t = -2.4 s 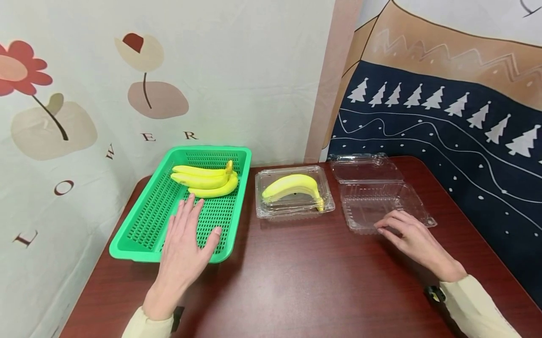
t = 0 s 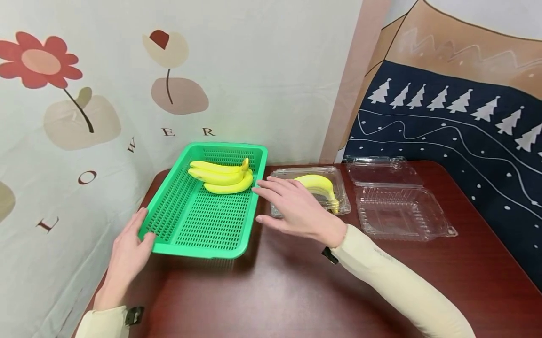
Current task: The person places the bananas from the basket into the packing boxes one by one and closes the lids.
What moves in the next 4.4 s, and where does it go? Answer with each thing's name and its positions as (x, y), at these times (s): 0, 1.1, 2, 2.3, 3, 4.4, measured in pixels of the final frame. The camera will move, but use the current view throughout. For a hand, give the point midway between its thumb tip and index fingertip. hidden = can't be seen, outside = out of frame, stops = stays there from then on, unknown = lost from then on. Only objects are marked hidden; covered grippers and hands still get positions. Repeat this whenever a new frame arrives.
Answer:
bunch of yellow bananas: (223, 177) (213, 184) (219, 185) (221, 184) (220, 184) (243, 153)
green plastic basket: (207, 200) (206, 209) (205, 213) stops
left hand: (139, 218) (133, 230) (130, 236) stops
right hand: (248, 205) (200, 176) (226, 192) (231, 191) (232, 189) (256, 161)

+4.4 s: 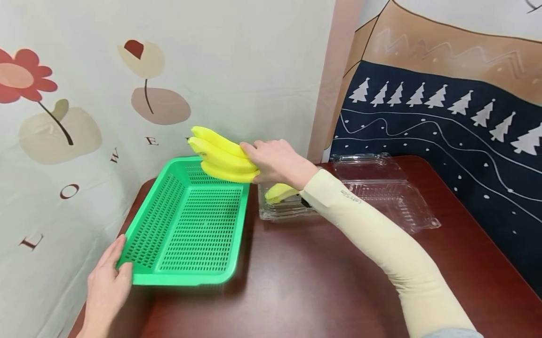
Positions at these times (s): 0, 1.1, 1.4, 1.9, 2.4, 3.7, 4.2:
bunch of yellow bananas: (227, 157) (326, 176) (349, 183) (376, 193) (383, 201) (382, 208) (384, 209)
right hand: (241, 164) (331, 180) (354, 189) (383, 200) (394, 204) (391, 209) (392, 196)

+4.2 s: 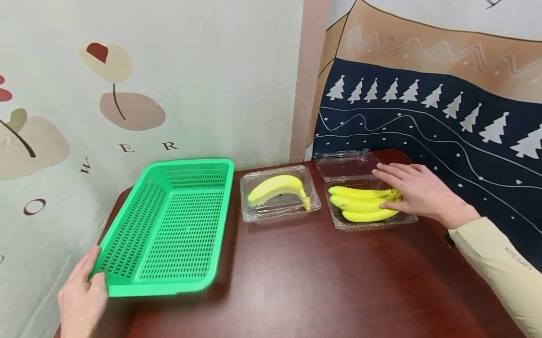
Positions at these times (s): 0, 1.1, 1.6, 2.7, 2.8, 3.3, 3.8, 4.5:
bunch of yellow bananas: (365, 204) (368, 204) (371, 204) (371, 213) stops
clear plastic clamshell box: (360, 188) (361, 188) (361, 189) (360, 197) stops
left hand: (82, 257) (83, 256) (80, 255) (265, 224) (281, 226) (314, 222) (324, 207) (330, 172)
right hand: (372, 191) (384, 188) (382, 192) (384, 202) (384, 202) (386, 200) (394, 186) (383, 157)

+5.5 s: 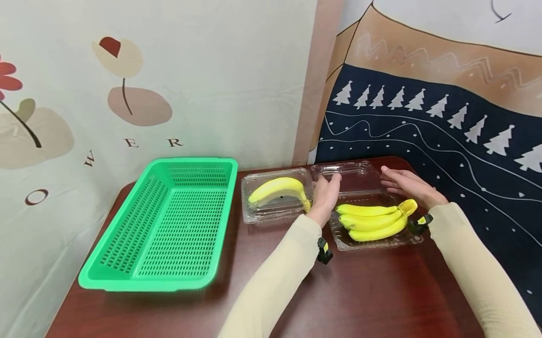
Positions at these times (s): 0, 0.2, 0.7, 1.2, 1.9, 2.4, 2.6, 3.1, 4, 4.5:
clear plastic clamshell box: (364, 203) (365, 201) (366, 196) (370, 195) (374, 199) (377, 204) (378, 208) (379, 216) stops
left hand: (322, 174) (322, 173) (321, 168) (321, 169) (328, 169) (330, 175) (330, 181) (332, 195) (332, 215) (331, 220)
right hand: (378, 170) (378, 168) (389, 161) (400, 161) (412, 161) (416, 166) (419, 171) (417, 188) (413, 207) (412, 209)

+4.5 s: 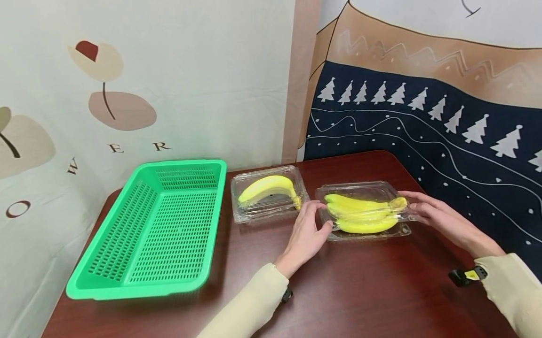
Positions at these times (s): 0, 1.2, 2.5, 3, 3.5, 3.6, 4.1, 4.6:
clear plastic clamshell box: (365, 211) (361, 211) (358, 194) stops
left hand: (321, 215) (333, 216) (311, 167) stops
right hand: (397, 200) (397, 199) (393, 152) (403, 157) (393, 197) (390, 200) (380, 206) (379, 206)

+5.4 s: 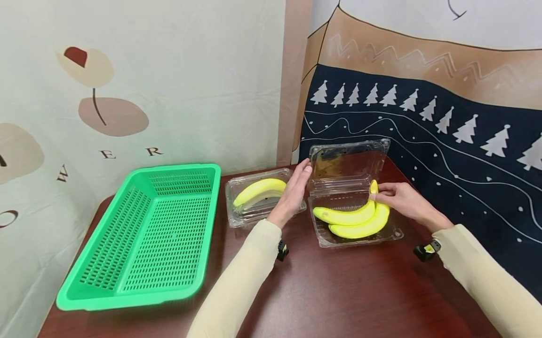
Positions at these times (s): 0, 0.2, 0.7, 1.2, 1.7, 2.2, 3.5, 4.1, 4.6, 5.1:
bunch of yellow bananas: (356, 219) (355, 219) (354, 218) (354, 221) (353, 225) (354, 227) stops
right hand: (365, 195) (363, 196) (366, 196) (364, 200) (366, 206) (363, 195) (365, 201) (365, 203) (385, 171) (386, 154)

